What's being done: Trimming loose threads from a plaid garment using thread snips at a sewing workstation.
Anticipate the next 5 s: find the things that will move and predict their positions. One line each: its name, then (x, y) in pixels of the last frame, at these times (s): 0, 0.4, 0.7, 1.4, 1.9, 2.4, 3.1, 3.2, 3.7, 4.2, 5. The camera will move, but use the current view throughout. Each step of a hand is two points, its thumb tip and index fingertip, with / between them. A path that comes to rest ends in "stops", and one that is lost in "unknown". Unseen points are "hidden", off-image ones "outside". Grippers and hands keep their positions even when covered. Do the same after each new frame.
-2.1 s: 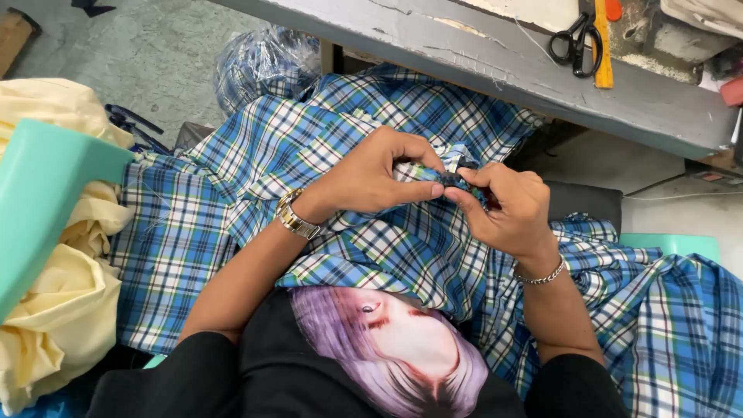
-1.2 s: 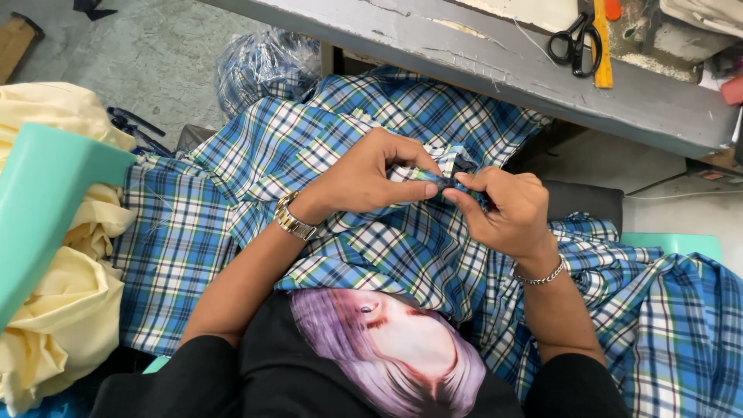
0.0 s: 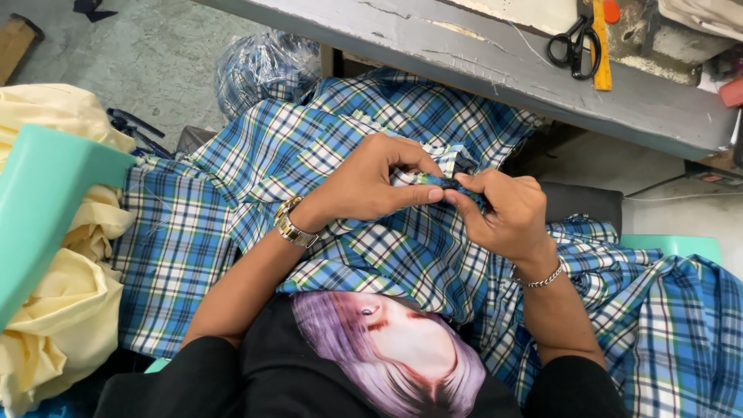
left hand: (446, 192)/(453, 180) (432, 184)/(432, 181) (435, 191)/(430, 174) (425, 170)/(395, 170) (431, 178)/(404, 178) (435, 179)/(408, 176) (432, 178)/(414, 167) (432, 179)/(420, 163) (427, 179)/(426, 161) (428, 180)/(427, 162) (430, 179)/(435, 155)

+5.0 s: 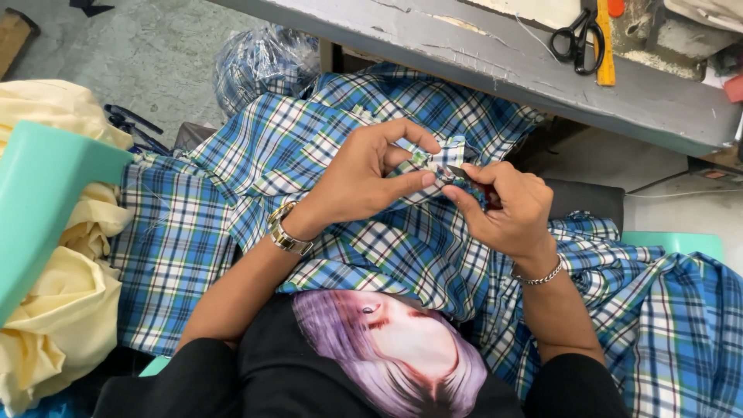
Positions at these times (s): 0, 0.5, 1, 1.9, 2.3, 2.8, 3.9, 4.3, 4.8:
blue plaid shirt: (376, 221) (378, 223) (381, 223) (384, 226) (384, 225) (387, 225) stops
left hand: (431, 176)/(436, 152) (434, 174)/(440, 149) (432, 171)/(437, 152) (439, 171)/(441, 174) (434, 168)/(445, 171) (434, 167)/(449, 166) (437, 175)/(456, 172) (438, 178)/(458, 177) (435, 179)/(456, 180)

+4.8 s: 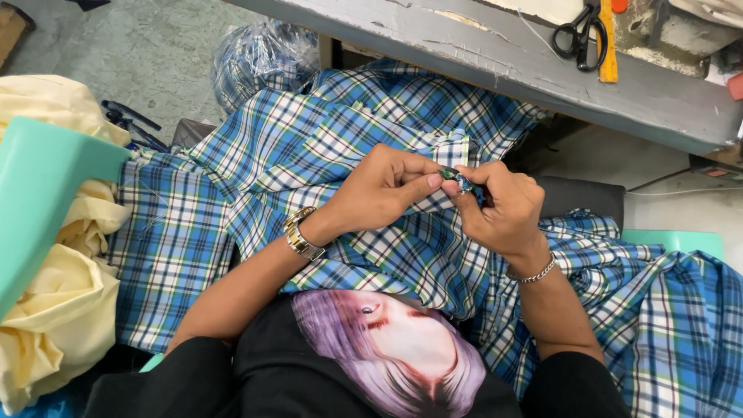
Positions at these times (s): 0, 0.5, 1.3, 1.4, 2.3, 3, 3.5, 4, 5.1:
blue plaid shirt: (390, 229) (389, 230) (380, 219) (380, 218) (388, 224) (377, 211) (369, 194) (359, 185) (392, 194)
small dark thread snips: (466, 180) (467, 182) (526, 134) (507, 175) (464, 179) (562, 145) (468, 187) (526, 136) (555, 164)
left hand: (438, 178)/(459, 178) (441, 179)/(461, 182) (428, 154)/(442, 151) (429, 154)/(443, 154) (439, 183)/(449, 180) (405, 190)/(411, 186) (147, 152)/(158, 151) (46, 202)/(63, 196) (543, 114)/(522, 111)
right hand: (448, 182)/(465, 177) (450, 179)/(465, 178) (543, 130)/(507, 107) (448, 199)/(472, 142) (452, 185)/(462, 173) (543, 143)/(527, 146) (435, 206)/(443, 172) (512, 127)/(507, 117) (513, 158)/(551, 152)

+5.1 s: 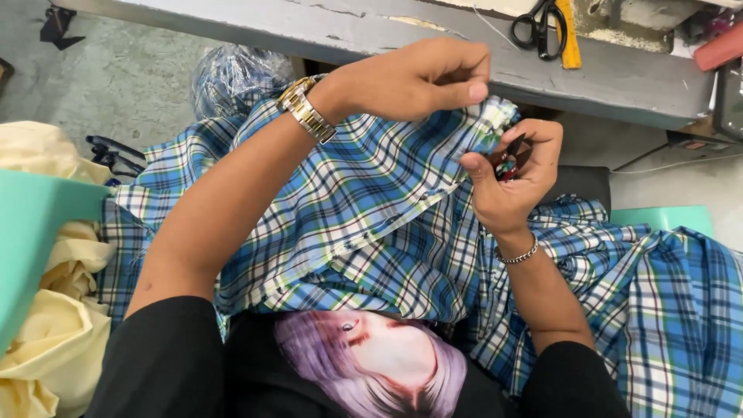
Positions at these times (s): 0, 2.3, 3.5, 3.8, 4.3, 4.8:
blue plaid shirt: (354, 203) (334, 188) (368, 211) (355, 211) (352, 218) (348, 216)
small dark thread snips: (511, 156) (521, 151) (491, 169) (470, 156) (447, 169) (445, 171)
left hand: (488, 109)/(471, 107) (56, 64)/(38, 29) (444, 166)/(444, 165) (423, 159)/(429, 152) (424, 168)/(433, 161) (415, 173)/(423, 167)
right hand: (469, 154)/(507, 143) (485, 143)/(488, 153) (452, 160)/(453, 169) (456, 161)/(449, 155) (435, 174)/(432, 171) (436, 170)/(431, 179)

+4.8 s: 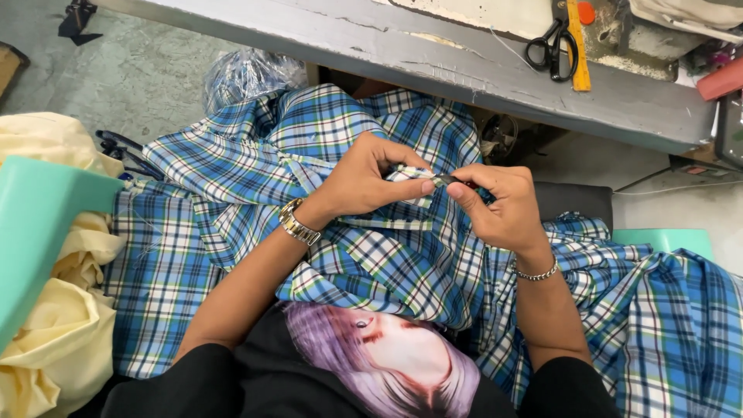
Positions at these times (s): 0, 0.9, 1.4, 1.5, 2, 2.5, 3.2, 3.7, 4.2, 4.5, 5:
small dark thread snips: (456, 182) (451, 187) (452, 185) (450, 186) (448, 187) (450, 185) (448, 187) (446, 187) (447, 187) (443, 187) (435, 180)
left hand: (430, 182)/(437, 177) (437, 187)/(442, 185) (434, 187)/(437, 183) (433, 187)/(438, 183) (432, 191)/(431, 186) (429, 191)/(427, 184) (430, 191)/(430, 185) (426, 190)/(429, 185) (428, 188)/(430, 187) (432, 189)/(429, 185) (424, 185)/(417, 184)
right hand: (448, 181)/(443, 189) (438, 189)/(436, 193) (440, 188)/(438, 194) (440, 189)/(439, 194) (439, 189)/(437, 191) (442, 186)/(440, 194) (439, 187)/(437, 193) (432, 192)/(433, 191) (436, 189)/(436, 190) (433, 191)/(432, 190) (427, 184)/(426, 184)

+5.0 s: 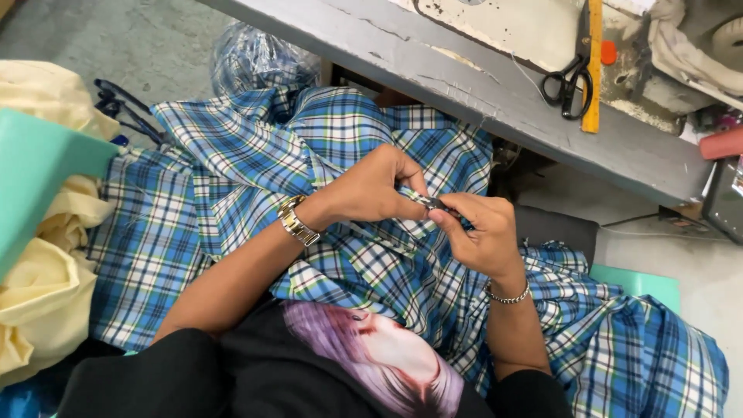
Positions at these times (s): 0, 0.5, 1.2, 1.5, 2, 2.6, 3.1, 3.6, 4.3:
blue plaid shirt: (358, 229) (356, 234) (365, 250) (367, 252) (362, 253) stops
small dark thread snips: (441, 207) (444, 210) (459, 223) (457, 225) (451, 225) (448, 222) (445, 222) (442, 227) (438, 226)
left hand: (430, 210)/(424, 209) (430, 215)/(428, 199) (444, 229)/(452, 225) (444, 228)/(452, 224) (443, 234)/(449, 228) (434, 232)/(440, 227) (432, 239)/(439, 235) stops
right hand: (433, 210)/(431, 209) (438, 211)/(437, 214) (449, 227)/(446, 228) (450, 226)/(445, 229) (443, 226)/(439, 229) (440, 223)/(435, 224) (440, 222)/(436, 227) (433, 232)/(431, 226) (433, 230)/(429, 230)

